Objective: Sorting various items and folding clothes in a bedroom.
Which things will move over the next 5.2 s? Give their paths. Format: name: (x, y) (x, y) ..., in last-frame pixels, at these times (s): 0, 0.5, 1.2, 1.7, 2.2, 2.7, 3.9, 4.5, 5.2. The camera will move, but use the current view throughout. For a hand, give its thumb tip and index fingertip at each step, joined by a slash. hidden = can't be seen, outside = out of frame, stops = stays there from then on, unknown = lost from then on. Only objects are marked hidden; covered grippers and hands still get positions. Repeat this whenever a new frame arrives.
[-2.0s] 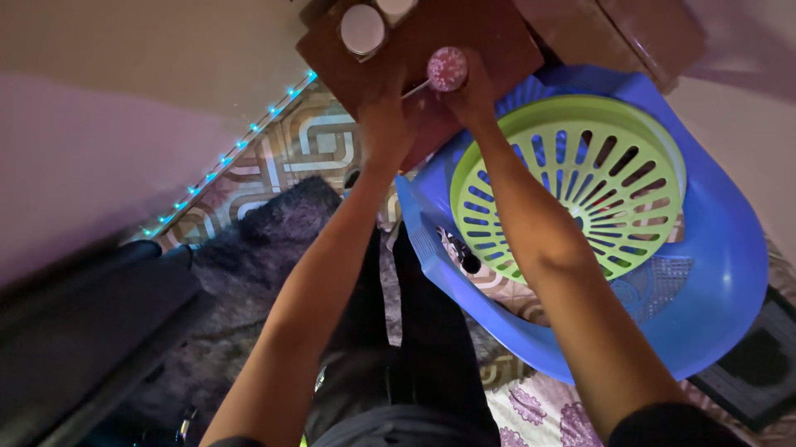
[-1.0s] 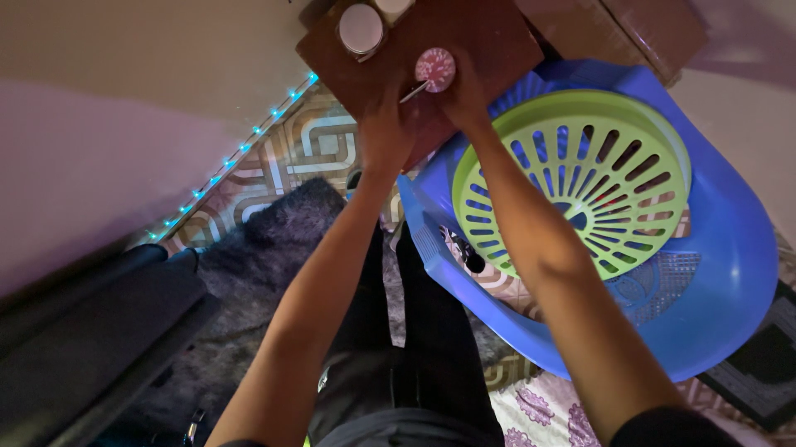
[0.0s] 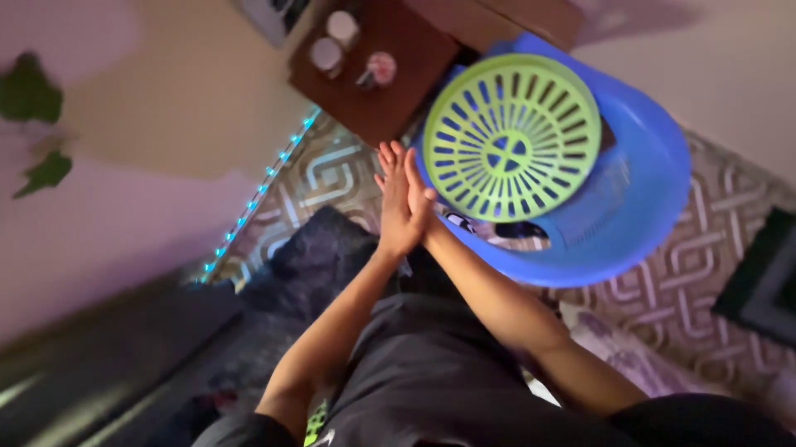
red shorts with white stripes: hidden hidden (578, 212) (578, 212) (578, 212) (578, 212) (578, 212) (582, 200) (730, 362)
left hand: (435, 194)/(408, 150) (467, 232)/(477, 200) (599, 418)/(616, 385) (558, 386)/(567, 367) (604, 429)/(623, 406) outside/(696, 433) (622, 238)/(618, 238) (573, 230)/(570, 232) (720, 391)/(710, 393)
right hand: (416, 155)/(393, 142) (472, 249)/(472, 220) (608, 408)/(622, 383) (573, 390)/(593, 375) (588, 446)/(613, 427) outside (640, 252)/(636, 246) (588, 257)/(591, 251) (719, 370)/(729, 362)

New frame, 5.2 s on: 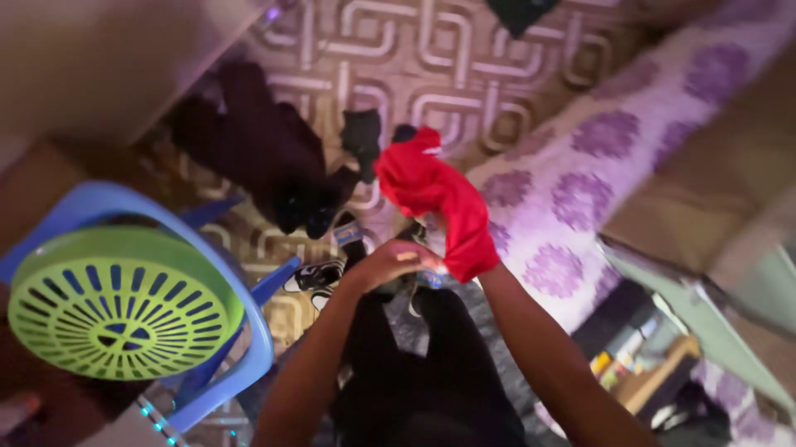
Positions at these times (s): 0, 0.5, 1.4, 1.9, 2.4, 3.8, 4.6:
red shorts with white stripes: (435, 199) (568, 297) outside outside outside outside outside
left hand: (427, 267)/(434, 268) (491, 268)/(506, 290) outside outside outside outside outside
right hand: (446, 207)/(453, 179) (631, 338)/(623, 297) outside outside outside outside outside

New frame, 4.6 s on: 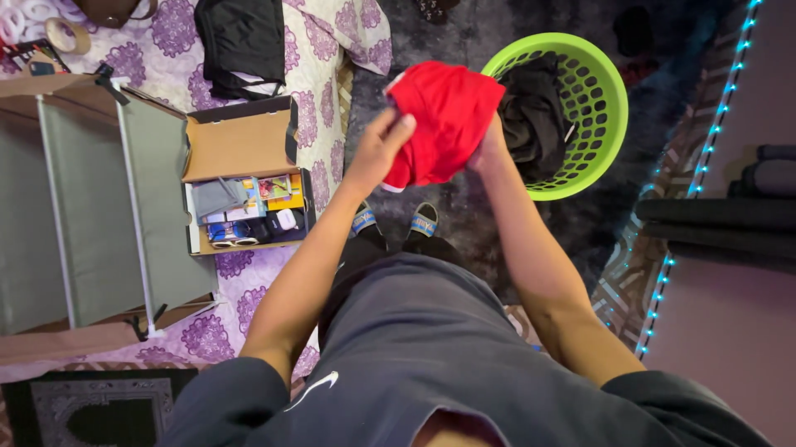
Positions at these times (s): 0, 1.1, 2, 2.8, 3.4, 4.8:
red shorts with white stripes: (440, 122) (426, 117) (437, 103) (446, 79) (457, 98) (295, 95)
left hand: (414, 123)/(419, 122) (453, 56)/(438, 52) (327, 76)/(345, 68) (463, 92)/(442, 66) (442, 23)/(438, 16) (243, 98)/(266, 86)
right hand: (483, 89)/(457, 82) (442, 95)/(440, 67) (544, 63)/(521, 60) (506, 90)/(465, 82) (477, 94)/(451, 83) (311, 35)/(309, 62)

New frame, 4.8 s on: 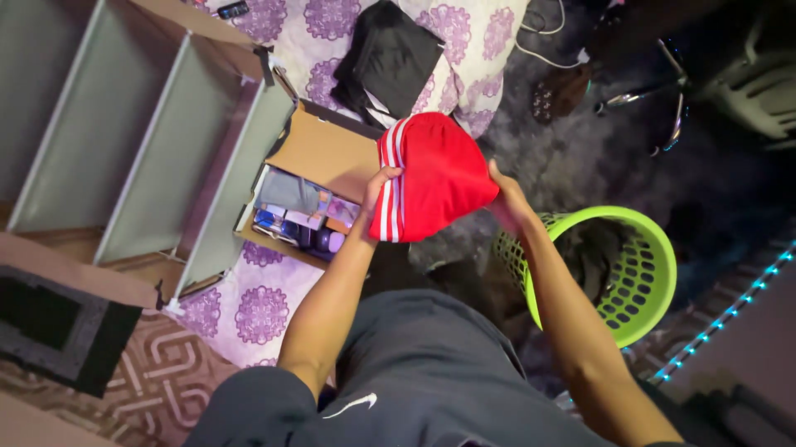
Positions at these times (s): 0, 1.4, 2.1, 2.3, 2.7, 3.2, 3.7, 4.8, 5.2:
red shorts with white stripes: (432, 176) (385, 58) (380, 48) (384, 58) stops
white knitted cloth: hidden outside outside outside outside outside (468, 67) (489, 57) outside
left hand: (397, 170)/(418, 164) (384, 90)/(380, 98) (378, 73)/(351, 72) (410, 53)/(387, 34) (424, 70)/(411, 52) (446, 51)/(438, 40) (452, 72)/(445, 73) (451, 101)/(437, 88) (438, 113)/(436, 107)
right hand: (493, 163)/(466, 166) (413, 31)/(417, 27) (423, 38)/(429, 29) (416, 37)/(416, 18) (438, 4)/(437, 1) outside (488, 85)/(473, 77) (492, 62)/(492, 57) outside

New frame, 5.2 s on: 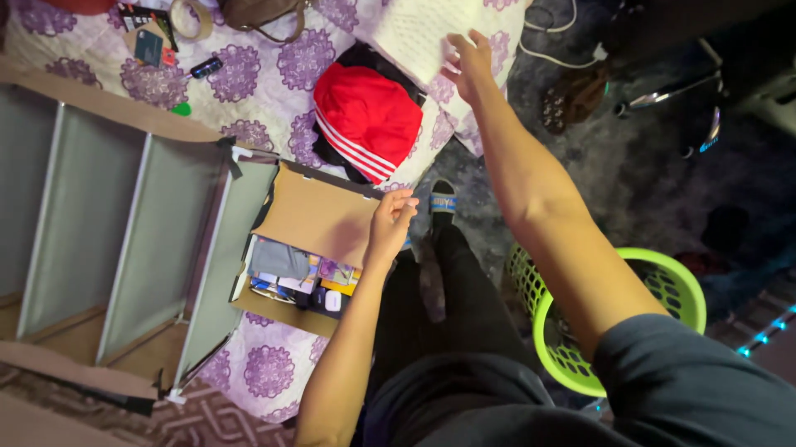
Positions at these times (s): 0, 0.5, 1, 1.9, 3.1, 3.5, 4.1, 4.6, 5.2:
white knitted cloth: (425, 32) (404, 56) stops
brown garment: hidden hidden outside outside outside outside outside (339, 433) outside
left hand: (412, 204)/(411, 194) (438, 218)/(439, 218) (434, 280)/(394, 248) outside outside outside outside (342, 443)/(345, 442) outside
right hand: (449, 42)/(468, 32) (448, 223)/(440, 220) (420, 239)/(386, 229) outside outside outside outside outside outside

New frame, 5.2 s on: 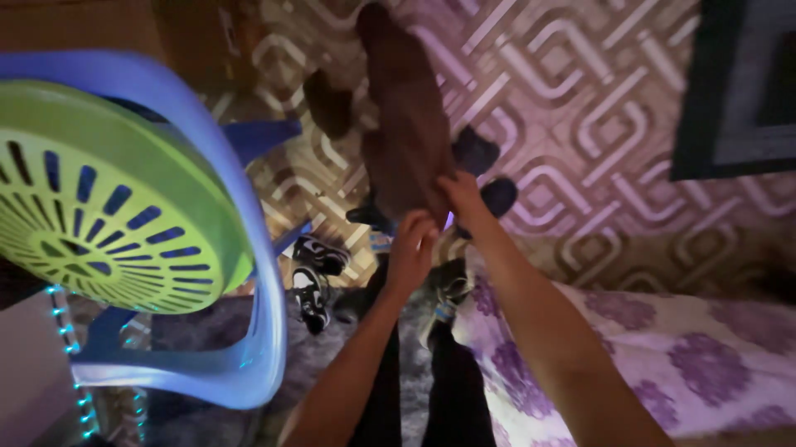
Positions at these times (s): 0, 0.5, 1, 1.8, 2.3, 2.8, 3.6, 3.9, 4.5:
brown garment: (408, 130) (458, 292) outside outside outside outside outside outside outside
left hand: (431, 229)/(431, 223) (445, 355)/(438, 345) outside outside outside outside outside outside outside
right hand: (436, 176)/(432, 172) (541, 312)/(501, 279) outside outside outside outside outside outside outside

